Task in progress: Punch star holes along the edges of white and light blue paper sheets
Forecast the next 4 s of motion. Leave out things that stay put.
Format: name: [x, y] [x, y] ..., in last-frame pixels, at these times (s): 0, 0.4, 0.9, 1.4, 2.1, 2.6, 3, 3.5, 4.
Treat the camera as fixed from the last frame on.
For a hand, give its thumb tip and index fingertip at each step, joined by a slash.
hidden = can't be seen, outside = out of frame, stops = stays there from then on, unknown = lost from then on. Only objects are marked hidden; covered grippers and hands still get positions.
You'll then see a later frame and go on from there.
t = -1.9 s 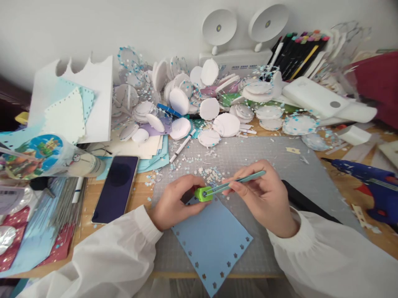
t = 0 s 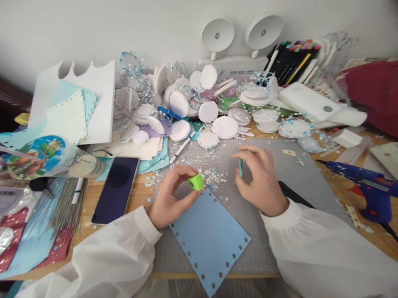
green craft hole punch: [197, 182] [202, 186] [203, 186] [212, 199] [230, 192] [229, 186] [219, 195] [217, 200] [216, 201]
teal tweezers: [240, 167] [235, 174] [239, 157] stops
light blue paper sheet with star holes: [210, 238] [210, 238] [210, 238] [210, 238] [206, 226] [207, 228] [206, 231] stops
left hand: [201, 191]/[196, 177] [201, 196]/[200, 181] [204, 197]/[205, 181] [204, 195]/[212, 192] [200, 192]/[192, 194] [207, 201]/[201, 210] [205, 205]/[194, 215] [206, 204]/[197, 215] [206, 203]/[199, 214]
right hand: [240, 170]/[233, 159] [239, 170]/[224, 166] [237, 174]/[225, 159] [215, 211]/[212, 190] [227, 208]/[220, 185] [221, 202]/[220, 184] [216, 208]/[213, 196] [213, 214]/[212, 200] [211, 215]/[210, 199]

